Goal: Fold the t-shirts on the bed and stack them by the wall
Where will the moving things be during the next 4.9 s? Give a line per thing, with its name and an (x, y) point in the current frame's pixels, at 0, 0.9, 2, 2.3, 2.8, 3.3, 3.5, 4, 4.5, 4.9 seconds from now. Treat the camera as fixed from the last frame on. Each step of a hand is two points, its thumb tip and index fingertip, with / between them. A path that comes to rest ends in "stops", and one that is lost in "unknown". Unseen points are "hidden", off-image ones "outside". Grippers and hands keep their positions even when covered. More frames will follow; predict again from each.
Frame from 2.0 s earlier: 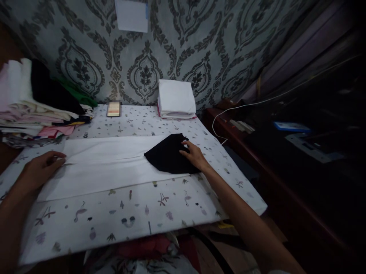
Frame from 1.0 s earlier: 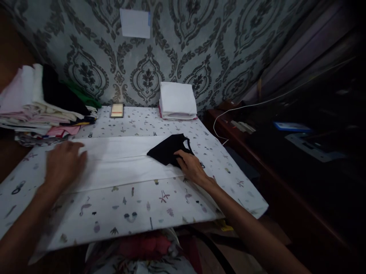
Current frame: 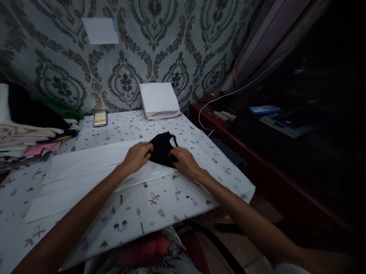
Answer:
white t-shirt with black top: (114, 167) (115, 166) (118, 165) (119, 164) (118, 164) (114, 166) (118, 165) (127, 168) (131, 167) (130, 168)
left hand: (148, 154)/(153, 153) (150, 165)/(151, 164) (145, 172)/(149, 174) (145, 171)/(149, 173) (147, 172)/(150, 175) (146, 172)/(151, 174) (147, 171)/(152, 173) (117, 169)/(121, 166) (50, 177)/(56, 176) (71, 173)/(80, 163)
right hand: (173, 159)/(168, 156) (178, 163)/(171, 156) (184, 159)/(176, 159) (172, 147)/(172, 143) (171, 144)/(171, 144) (180, 160)/(180, 161) (182, 156)/(182, 157) (150, 150)/(148, 147) (116, 154)/(115, 148) (111, 157)/(111, 148)

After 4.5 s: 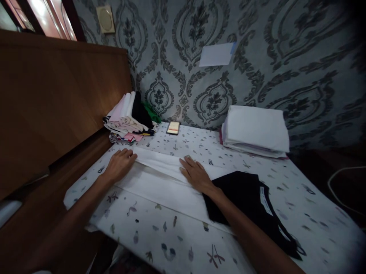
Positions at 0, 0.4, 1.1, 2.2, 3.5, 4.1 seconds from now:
white t-shirt with black top: (192, 192) (192, 193) (188, 191) (190, 188) (207, 193) (208, 194)
left hand: (133, 161)/(135, 162) (146, 167)/(153, 161) (143, 149)/(143, 143) unknown
right hand: (181, 168)/(180, 160) (176, 169)/(177, 160) (161, 180)/(160, 167) (196, 159)/(183, 156) (187, 175)/(188, 161) (181, 177)/(187, 168)

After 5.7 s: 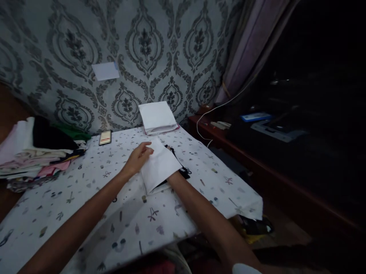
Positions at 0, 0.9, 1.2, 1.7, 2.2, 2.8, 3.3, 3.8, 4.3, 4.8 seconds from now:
white t-shirt with black top: (160, 166) (164, 165) (162, 171) (162, 171) (163, 171) (161, 168) (162, 170) (165, 170) (153, 169) (157, 119)
left hand: (152, 148)/(151, 144) (179, 170)/(174, 157) (162, 166)/(165, 166) (146, 150)/(143, 151) (146, 147)/(144, 150) (154, 189)/(155, 187) (146, 196)/(154, 192) (156, 177)/(151, 176) (134, 159)/(134, 163) (143, 117)/(140, 109)
right hand: (166, 146)/(152, 146) (176, 142)/(172, 137) (156, 156)/(154, 152) (156, 154)/(158, 148) (157, 155)/(158, 148) (157, 156)/(158, 149) (157, 156)/(159, 149) (159, 155)/(158, 148) (161, 153)/(164, 154) (169, 111)/(167, 112)

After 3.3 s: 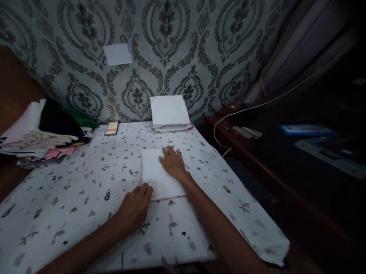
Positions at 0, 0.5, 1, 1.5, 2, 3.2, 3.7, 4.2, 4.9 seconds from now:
white t-shirt with black top: (163, 174) (167, 174) (154, 171) (167, 115) (171, 109) stops
cream lace-trimmed shirt: (38, 116) (38, 116) (38, 116) (38, 116) (38, 116) (38, 116) (38, 116) (21, 106) outside
black garment: (58, 120) (58, 120) (58, 120) (58, 120) (58, 120) (58, 120) (58, 120) (49, 119) outside
left hand: (139, 201)/(149, 197) (153, 183)/(149, 179) (133, 157)/(134, 160) (150, 110)/(148, 101) (158, 111)/(155, 105) (167, 120)/(160, 110) (56, 123)/(46, 115) (30, 115)/(27, 111) outside
right hand: (160, 157)/(164, 149) (162, 157)/(163, 148) (165, 155)/(168, 156) (182, 108)/(180, 108) (184, 109)/(182, 107) (166, 104)/(168, 99) (166, 106)/(167, 103) (155, 138)/(154, 138) (132, 165)/(134, 166)

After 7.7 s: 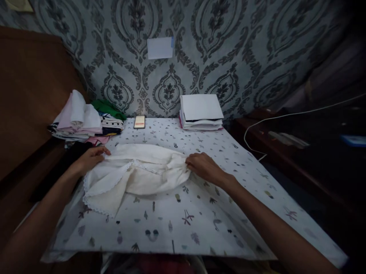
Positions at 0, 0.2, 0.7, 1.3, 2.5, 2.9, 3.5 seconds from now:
cream lace-trimmed shirt: (136, 174) (139, 170) (140, 169) (140, 165) (160, 162) (162, 163) (163, 168)
left hand: (104, 158)/(108, 155) (110, 159)/(112, 157) (127, 157)/(129, 155) (127, 135)/(125, 137) (119, 158)/(118, 156) unknown
right hand: (190, 165)/(189, 170) (193, 157)/(191, 154) (192, 133)/(193, 135) (172, 153)/(165, 148) (223, 189)/(218, 191) (220, 186)/(210, 186) (229, 189)/(220, 187)

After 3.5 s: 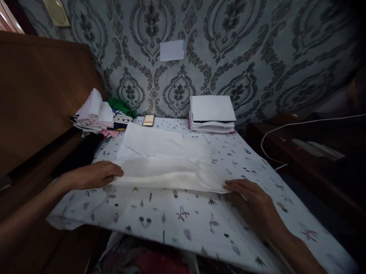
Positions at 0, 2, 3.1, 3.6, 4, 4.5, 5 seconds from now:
cream lace-trimmed shirt: (163, 161) (160, 173) (150, 160) (156, 154) (161, 156) (161, 155) (162, 158)
left hand: (114, 178)/(123, 179) (117, 219)/(134, 201) unknown
right hand: (231, 190)/(221, 188) (186, 228)/(180, 202) (209, 177)/(209, 171) (225, 167)/(225, 173) (225, 169)/(227, 165) (179, 169)/(176, 155) (201, 146)/(197, 143)

